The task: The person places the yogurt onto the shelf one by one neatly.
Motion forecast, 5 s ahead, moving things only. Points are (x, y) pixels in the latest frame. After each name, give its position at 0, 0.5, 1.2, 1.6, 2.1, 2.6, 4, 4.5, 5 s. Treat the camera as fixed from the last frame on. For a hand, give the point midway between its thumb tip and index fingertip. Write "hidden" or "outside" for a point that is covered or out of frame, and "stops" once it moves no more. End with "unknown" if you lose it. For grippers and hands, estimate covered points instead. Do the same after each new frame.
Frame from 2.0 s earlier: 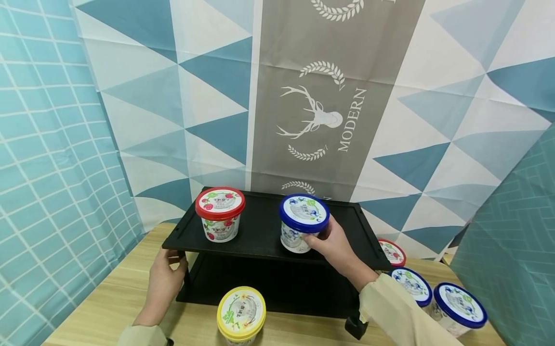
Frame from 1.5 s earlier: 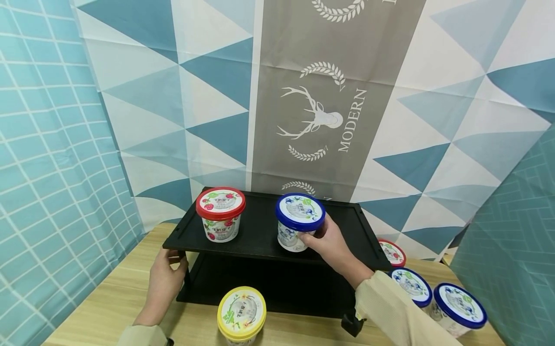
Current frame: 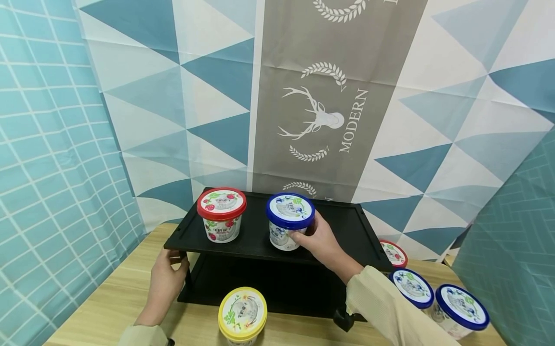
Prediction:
yogurt tub with blue lid: (289, 221) (285, 219) (284, 219) (281, 218) (279, 219) (275, 219) (269, 221) stops
right hand: (288, 221) (285, 219) (283, 219) (280, 219) (277, 219) (274, 219) (268, 220) stops

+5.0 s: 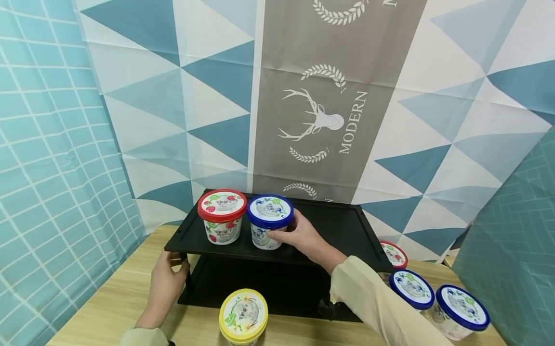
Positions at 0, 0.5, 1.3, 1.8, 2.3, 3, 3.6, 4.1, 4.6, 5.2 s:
right hand: (269, 221) (269, 220) (266, 223) (273, 223) (298, 234) (301, 286) (271, 313) (256, 319) (244, 325) (239, 325)

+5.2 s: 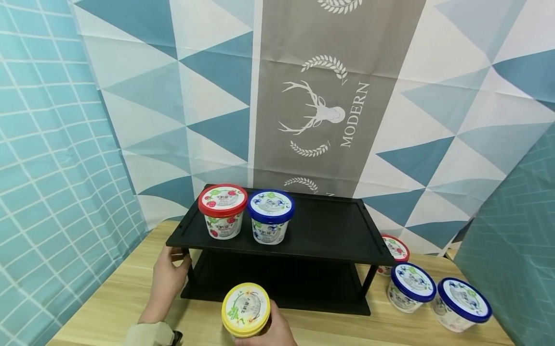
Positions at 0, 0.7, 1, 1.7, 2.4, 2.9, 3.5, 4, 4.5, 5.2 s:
yogurt tub with yellow lid: (246, 315) (251, 316) (257, 317) (265, 316) (280, 312) (300, 303) (324, 293) (336, 284) (349, 263) (354, 242)
right hand: (241, 319) (248, 319) (253, 319) (261, 319) (277, 312) (298, 301) (322, 293) (334, 285) (347, 267) (349, 246)

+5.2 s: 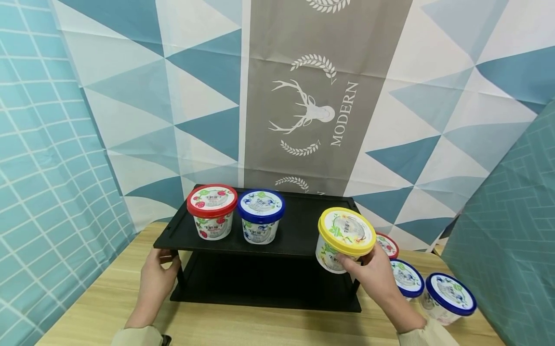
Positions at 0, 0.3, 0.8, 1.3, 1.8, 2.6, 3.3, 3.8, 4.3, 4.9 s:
yogurt tub with yellow lid: (343, 240) (341, 236) (339, 232) (339, 228) (337, 224) (334, 221) (332, 221) (329, 221) (324, 221) (319, 221)
right hand: (339, 245) (337, 240) (336, 236) (337, 231) (334, 226) (331, 222) (329, 222) (326, 222) (321, 222) (316, 222)

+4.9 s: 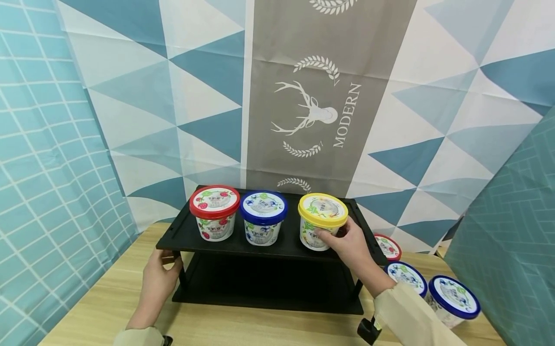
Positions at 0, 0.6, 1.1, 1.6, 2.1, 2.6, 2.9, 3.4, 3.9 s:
yogurt tub with yellow lid: (321, 222) (317, 220) (312, 220) stops
right hand: (319, 223) (314, 222) (309, 222) (308, 223) (314, 224) (367, 233) (402, 252) (425, 286) (415, 295)

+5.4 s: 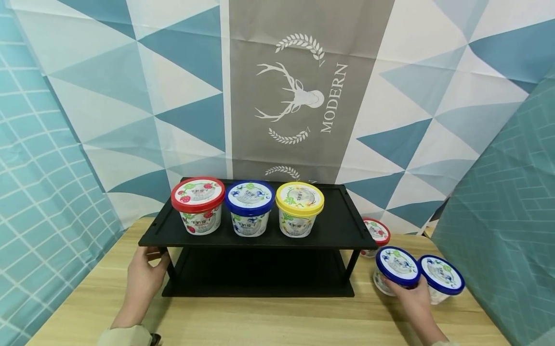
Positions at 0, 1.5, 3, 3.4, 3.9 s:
yogurt tub with blue lid: (395, 271) (388, 281) (366, 288) (358, 287) (344, 284)
right hand: (400, 276) (392, 286) (369, 292) (362, 289) (348, 287)

